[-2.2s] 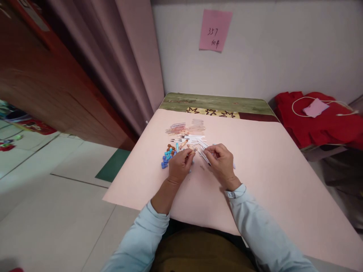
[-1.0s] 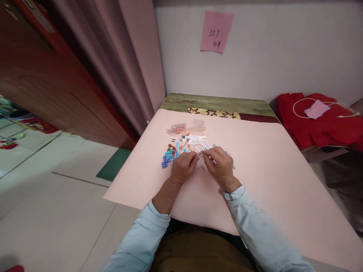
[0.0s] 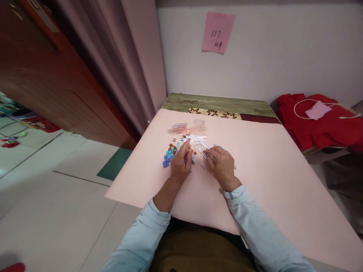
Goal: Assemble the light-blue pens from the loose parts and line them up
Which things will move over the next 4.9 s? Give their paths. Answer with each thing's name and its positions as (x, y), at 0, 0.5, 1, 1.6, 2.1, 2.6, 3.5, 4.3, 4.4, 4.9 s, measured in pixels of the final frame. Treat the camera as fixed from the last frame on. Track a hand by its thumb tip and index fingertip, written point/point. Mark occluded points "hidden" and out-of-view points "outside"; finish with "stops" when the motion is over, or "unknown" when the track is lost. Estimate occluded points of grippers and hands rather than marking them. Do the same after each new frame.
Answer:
peach pen top with brown end: (189, 150) (194, 151) (196, 153) (197, 154) (199, 154) (196, 153) (200, 155) (200, 154) (199, 153) (197, 152)
left hand: (191, 153)/(188, 142) (195, 155)/(194, 152) (196, 155)/(197, 153) stops
right hand: (208, 154)/(204, 153) (202, 156)/(203, 158) (207, 153)/(205, 152) (204, 154)/(203, 154) (205, 155)/(203, 153) (204, 155)/(204, 149) (206, 152)/(207, 152) (203, 156)/(210, 140) (203, 157)/(219, 137) (200, 158)/(203, 142)

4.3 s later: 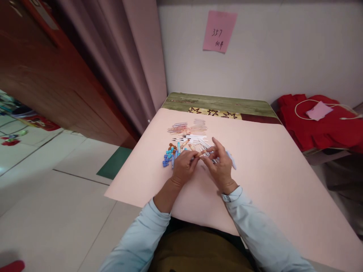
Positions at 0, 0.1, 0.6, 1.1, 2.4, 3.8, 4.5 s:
peach pen top with brown end: (200, 154) (199, 153) (198, 152) (196, 149) (190, 148) (190, 152) (191, 153)
peach pen barrel: hidden hidden hidden hidden hidden (207, 151) (205, 158)
left hand: (199, 158)/(200, 155) (198, 157)/(199, 155) (198, 157)/(198, 155) (197, 155)/(196, 150) (193, 154)/(192, 149) (193, 152)/(194, 153) (194, 153)/(194, 155)
right hand: (203, 155)/(211, 140) (204, 157)/(220, 137) (200, 158)/(204, 142) (216, 148)/(217, 139) (232, 151)/(230, 152) (210, 155)/(211, 159) (207, 160)/(210, 163)

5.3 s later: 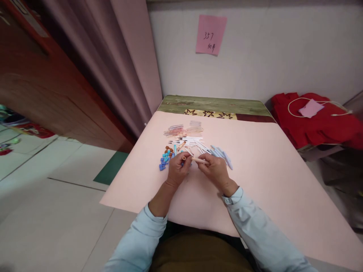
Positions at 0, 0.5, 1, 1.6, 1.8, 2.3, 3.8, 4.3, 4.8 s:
peach pen barrel: (199, 160) (199, 155) (196, 158) (192, 157) (195, 158) (212, 151) (211, 153) (204, 157) (202, 158)
white pen refill: (191, 157) (175, 150) (175, 150) (178, 150) (183, 152) (201, 147) (198, 152) (193, 155) (192, 156)
left hand: (191, 157)/(192, 158) (178, 148)/(179, 154) (176, 148)/(178, 153) (184, 151)/(185, 154) (189, 154)/(189, 158) (189, 154)/(188, 154) (185, 152)/(182, 150) (183, 151)/(183, 151) (186, 152)/(186, 151)
right hand: (200, 162)/(198, 161) (202, 158)/(202, 158) (199, 161)/(200, 162) (196, 161)/(195, 158) (196, 161)/(197, 159) (207, 151)/(210, 149) (206, 154)/(208, 152) (200, 158)/(203, 157) (199, 159)/(201, 159)

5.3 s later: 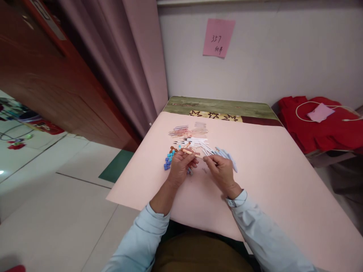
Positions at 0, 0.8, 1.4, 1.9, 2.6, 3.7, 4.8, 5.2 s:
right hand: (205, 158)/(206, 163) (205, 158)/(205, 163) (204, 159)/(206, 165) (202, 160)/(205, 164) (201, 161)/(203, 165) (199, 163)/(201, 165) (199, 163)/(202, 167) (198, 165)/(199, 163)

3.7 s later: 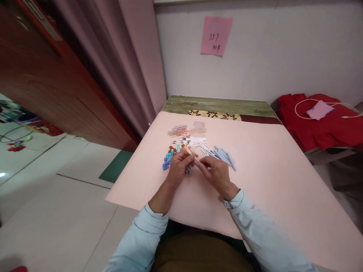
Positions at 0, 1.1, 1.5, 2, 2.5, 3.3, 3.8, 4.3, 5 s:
peach pen top with brown end: (188, 150) (191, 149) (186, 146) (192, 137) (192, 137) (195, 138) stops
peach pen barrel: (196, 161) (197, 162) (194, 159) (205, 145) (203, 139) (207, 141) stops
left hand: (194, 156)/(196, 156) (196, 156)/(194, 157) (192, 153)/(191, 155) (188, 153)/(189, 154) (197, 163)/(199, 161) (194, 158)/(196, 157) (178, 151)/(179, 148) (185, 152)/(185, 151) (179, 154)/(181, 149)
right hand: (198, 162)/(200, 165) (197, 162)/(200, 166) (197, 165)/(198, 162) (211, 150)/(210, 151) (209, 140)/(208, 141) (233, 141)/(231, 143) (236, 145)/(233, 148) (237, 145)/(234, 147) (233, 147)/(232, 151)

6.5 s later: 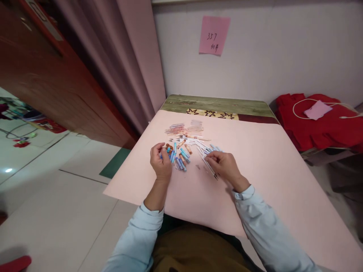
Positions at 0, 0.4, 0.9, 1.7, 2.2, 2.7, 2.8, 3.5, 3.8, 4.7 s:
light-blue pen top: hidden hidden (183, 164) (185, 163) (195, 157) (191, 157) (189, 157) (178, 154) stops
left hand: (163, 149)/(164, 145) (179, 159)/(177, 151) (185, 171)/(179, 150) (188, 170)/(181, 152) (198, 166)/(190, 148) (196, 161)/(195, 160) (192, 158)/(191, 158) (178, 151)/(179, 153) (181, 153)/(179, 153) (183, 153)/(182, 153)
right hand: (207, 158)/(207, 161) (208, 157)/(207, 159) (209, 156)/(208, 156) (203, 159)/(203, 161) (198, 163)/(198, 163) (196, 165)/(196, 163) (198, 163)/(198, 160) (213, 155)/(212, 157) (214, 153)/(213, 155) (200, 154)/(201, 156)

